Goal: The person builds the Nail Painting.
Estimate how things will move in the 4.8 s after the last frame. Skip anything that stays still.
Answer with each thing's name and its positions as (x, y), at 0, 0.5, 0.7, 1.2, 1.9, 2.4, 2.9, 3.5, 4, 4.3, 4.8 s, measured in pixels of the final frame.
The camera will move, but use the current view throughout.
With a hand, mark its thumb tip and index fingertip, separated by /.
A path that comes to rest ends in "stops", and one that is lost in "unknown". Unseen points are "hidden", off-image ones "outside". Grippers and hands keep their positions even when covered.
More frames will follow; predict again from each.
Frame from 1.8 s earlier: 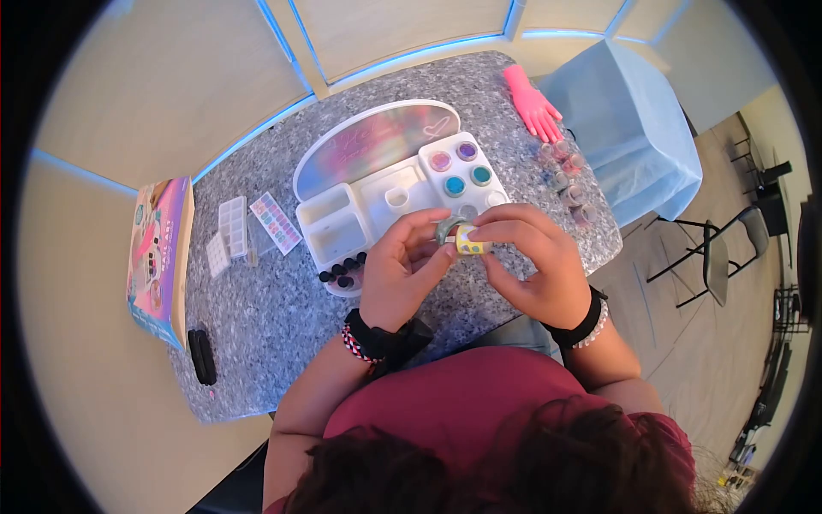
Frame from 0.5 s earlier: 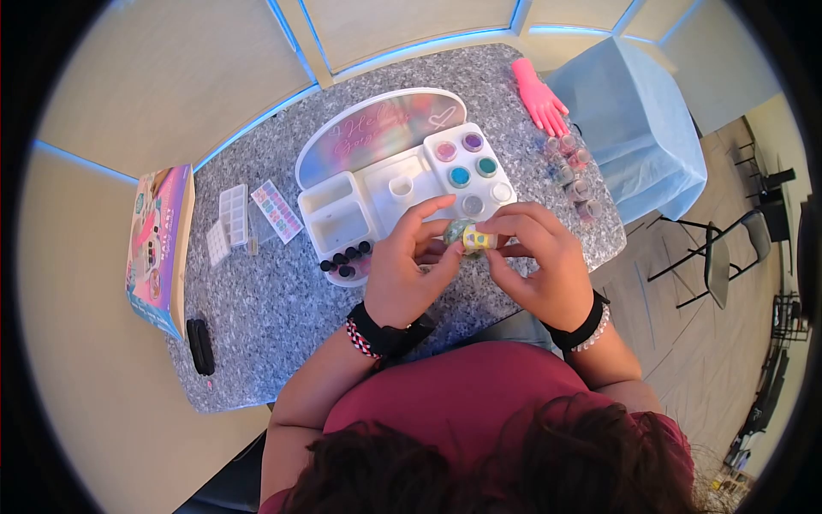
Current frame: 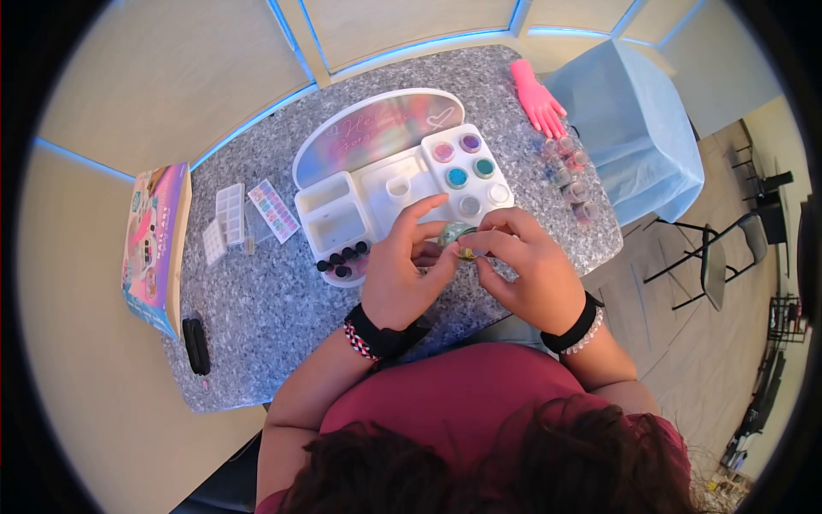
green patterned foil roll: (455, 236) (476, 257) (500, 254) (502, 261) stops
yellow patterned foil roll: (466, 249) (480, 259) (506, 254) (514, 258) hidden hidden hidden hidden hidden hidden hidden
pink floral foil roll: (564, 148) (564, 148) (564, 148) (564, 148) (480, 269) (477, 280) (489, 326) (518, 272) (504, 286) stops
left hand: (454, 244)/(443, 196) (462, 251)/(457, 208) (471, 259)/(468, 220) (465, 258)/(474, 234) (484, 292)/(478, 236) (473, 279)/(475, 248) (484, 321)/(505, 289) (443, 261)/(474, 244) (458, 270)/(479, 257) (443, 261)/(471, 253) (427, 251)/(456, 242)
right hand: (484, 260)/(470, 238) (478, 273)/(470, 228) (507, 274)/(501, 237) (582, 160)/(593, 142) (487, 280)/(494, 266) (495, 278)/(496, 269) (504, 297)/(494, 293) (523, 266)/(527, 260) (514, 279)/(527, 240) (487, 313)/(500, 247) (576, 151)/(572, 127)

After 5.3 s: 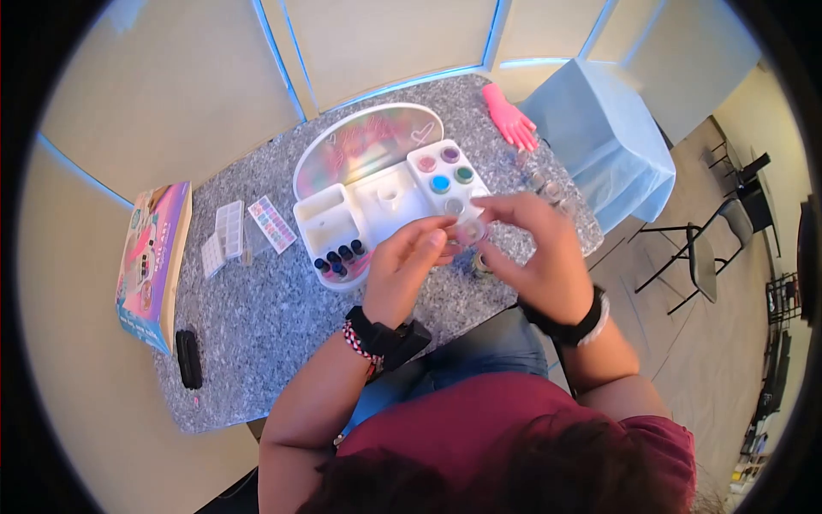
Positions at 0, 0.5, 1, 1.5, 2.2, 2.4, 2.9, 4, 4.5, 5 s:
green patterned foil roll: (480, 263) (480, 263) (480, 263) (480, 263) (480, 263) (480, 263) (480, 263) (407, 254) (360, 245) (325, 239)
light pink foil roll: (467, 227) (461, 259) (479, 294) (433, 261) (467, 273) (495, 259) (488, 257) hidden hidden hidden
left hand: (436, 226)/(452, 219) (462, 260)/(470, 235) (479, 301)/(485, 274) (464, 272)/(463, 249) (462, 273)/(469, 242) (459, 254)/(467, 221) (448, 239)/(458, 218) (398, 277)/(399, 238) (319, 246)/(326, 228) (331, 201)/(346, 196)
right hand: (488, 242)/(482, 203) (482, 270)/(472, 236) (497, 276)/(472, 262) (463, 297)/(449, 261) (465, 286)/(468, 251) (498, 270)/(500, 248) (496, 259)/(485, 232) (479, 299)/(475, 214) (563, 231)/(570, 191) (565, 215)/(580, 181)

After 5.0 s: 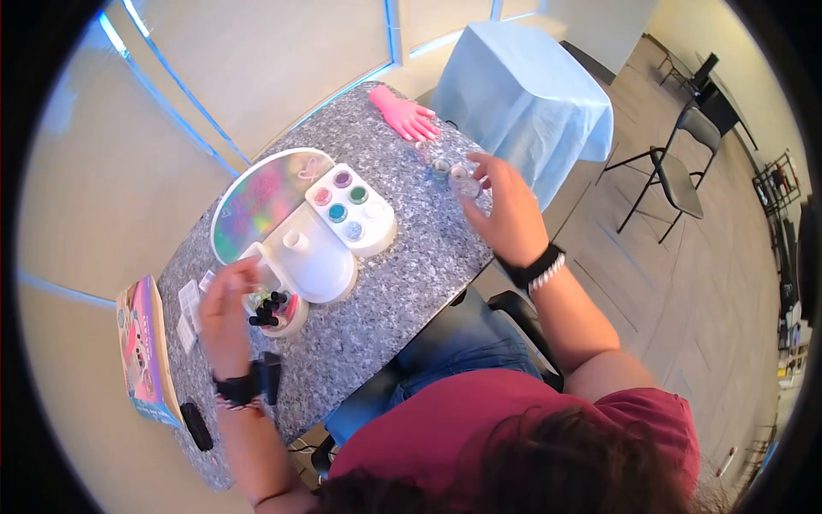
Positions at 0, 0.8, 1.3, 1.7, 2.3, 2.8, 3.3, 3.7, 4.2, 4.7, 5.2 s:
purple dotted foil roll: (467, 188) (383, 272) (383, 252) (371, 255) (365, 257) (367, 265) (372, 266) (362, 272) (355, 263) (368, 266) (368, 268)
white patterned foil roll: (457, 178) (457, 178) (457, 178) (450, 178) (377, 262) (366, 262) (372, 273) (365, 282) (376, 260) hidden hidden
left hand: (234, 272)/(250, 260) (374, 282)/(366, 262) (367, 265)/(358, 238) (348, 262)/(348, 243) (358, 269)/(351, 247) (365, 275)/(355, 250) (367, 280)/(343, 245) (346, 281)/(304, 235) (339, 269)/(306, 234) (348, 271)/(319, 233) (348, 272)/(320, 238)
right hand: (468, 199)/(471, 159) (394, 291)/(385, 232) (433, 191)/(452, 140) (444, 190)/(441, 159) (382, 277)/(373, 250) (367, 269)/(370, 228) (367, 269)/(371, 220) (365, 294)/(357, 243) (380, 244)/(374, 239) (383, 249)/(375, 252) (383, 254)/(377, 255)

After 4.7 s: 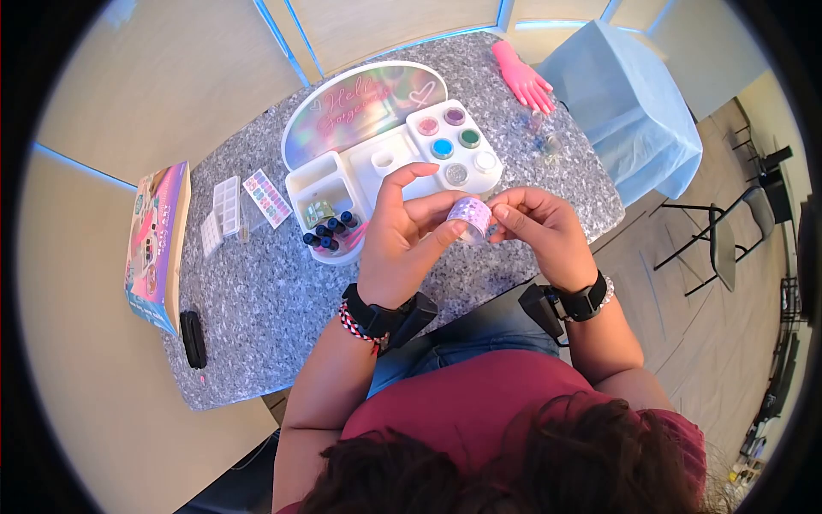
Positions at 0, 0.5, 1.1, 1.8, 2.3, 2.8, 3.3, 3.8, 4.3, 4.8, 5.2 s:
purple dotted foil roll: (469, 217) (468, 220) (475, 229) (475, 233) (478, 242) (473, 222) (457, 217) (443, 210) (451, 209) (452, 212) (461, 213)
blue patterned foil roll: (550, 145) (550, 145) (550, 145) (550, 145) (550, 145) (550, 145) (557, 149) (466, 205) (462, 210) stops
left hand: (458, 217)/(432, 162) (460, 218)/(433, 169) (463, 225)/(446, 176) (461, 226)/(447, 178) (466, 234)/(453, 183) (464, 224)/(436, 174) (448, 210)/(423, 175) (439, 204)/(417, 166) (445, 206)/(420, 172) (454, 216)/(426, 176) (450, 212)/(439, 179)
right hand: (500, 206)/(487, 205) (498, 211)/(487, 210) (496, 223)/(487, 220) (507, 221)/(497, 221) (500, 239)/(487, 236) (515, 216)/(504, 215) (538, 148)/(534, 128) (481, 216)/(480, 193) (479, 230)/(467, 215) (476, 219)/(468, 163) (537, 126)/(530, 107)

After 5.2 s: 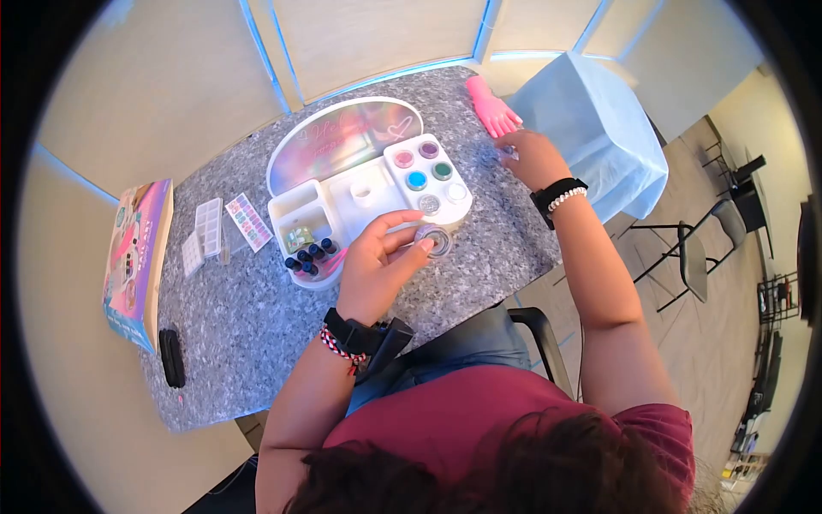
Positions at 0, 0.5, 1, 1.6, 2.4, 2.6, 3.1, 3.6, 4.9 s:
purple dotted foil roll: (434, 240) (426, 238) (425, 243) (427, 250) (429, 261) (429, 261) (429, 261) (429, 261) (422, 264)
lilac patterned foil roll: (506, 153) (433, 231) (435, 237) (452, 249) (446, 284) (425, 320) (441, 290) (439, 307) (431, 259)
left hand: (424, 240)/(413, 209) (415, 233)/(419, 215) (422, 240)/(421, 222) (429, 259)/(422, 245) (441, 299)/(431, 249) (441, 318)/(443, 262) (434, 274)/(437, 231) (436, 312)/(417, 239) (413, 290)/(410, 251)
right hand: (506, 158)/(500, 140) (451, 243)/(445, 223) (451, 246)/(448, 234) (462, 255)/(454, 222) (471, 268)/(458, 249) (442, 309)/(410, 301) (438, 301)/(447, 266) (448, 310)/(456, 289) (440, 265)/(427, 245)

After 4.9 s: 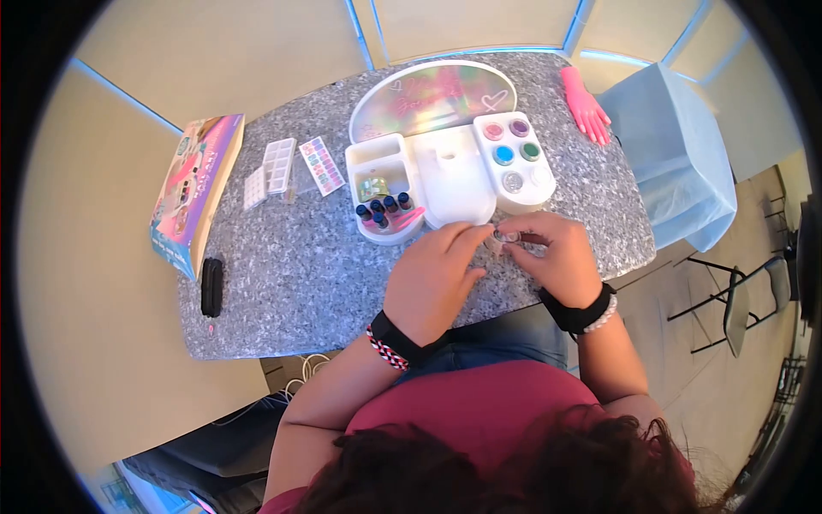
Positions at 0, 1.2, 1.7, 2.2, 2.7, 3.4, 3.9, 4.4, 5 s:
purple dotted foil roll: (498, 240) (390, 176) (388, 179) stops
clear nail tip box: (277, 164) (277, 164) (277, 164) (277, 165) (290, 155) (362, 130) (366, 139) (348, 136) (348, 136)
white adhesive tab sheet: (254, 188) (254, 188) (254, 188) (254, 188) (254, 188) (254, 188) (254, 188) (251, 192) (358, 155)
left hand: (482, 265)/(490, 223) (386, 185)/(371, 162) (389, 174)/(381, 159) (277, 153)/(263, 142) (290, 148)/(266, 126) (350, 137)/(341, 127) (315, 144)/(293, 131) (258, 195)/(233, 179) (341, 165)/(329, 149)
right hand: (513, 246)/(504, 222) (588, 267)/(586, 232) (590, 283)/(588, 251) (597, 199)/(587, 183) (496, 97)/(480, 92) (385, 130)/(398, 124) (393, 140)/(408, 131) (398, 140)/(425, 132) (376, 143)/(381, 132)

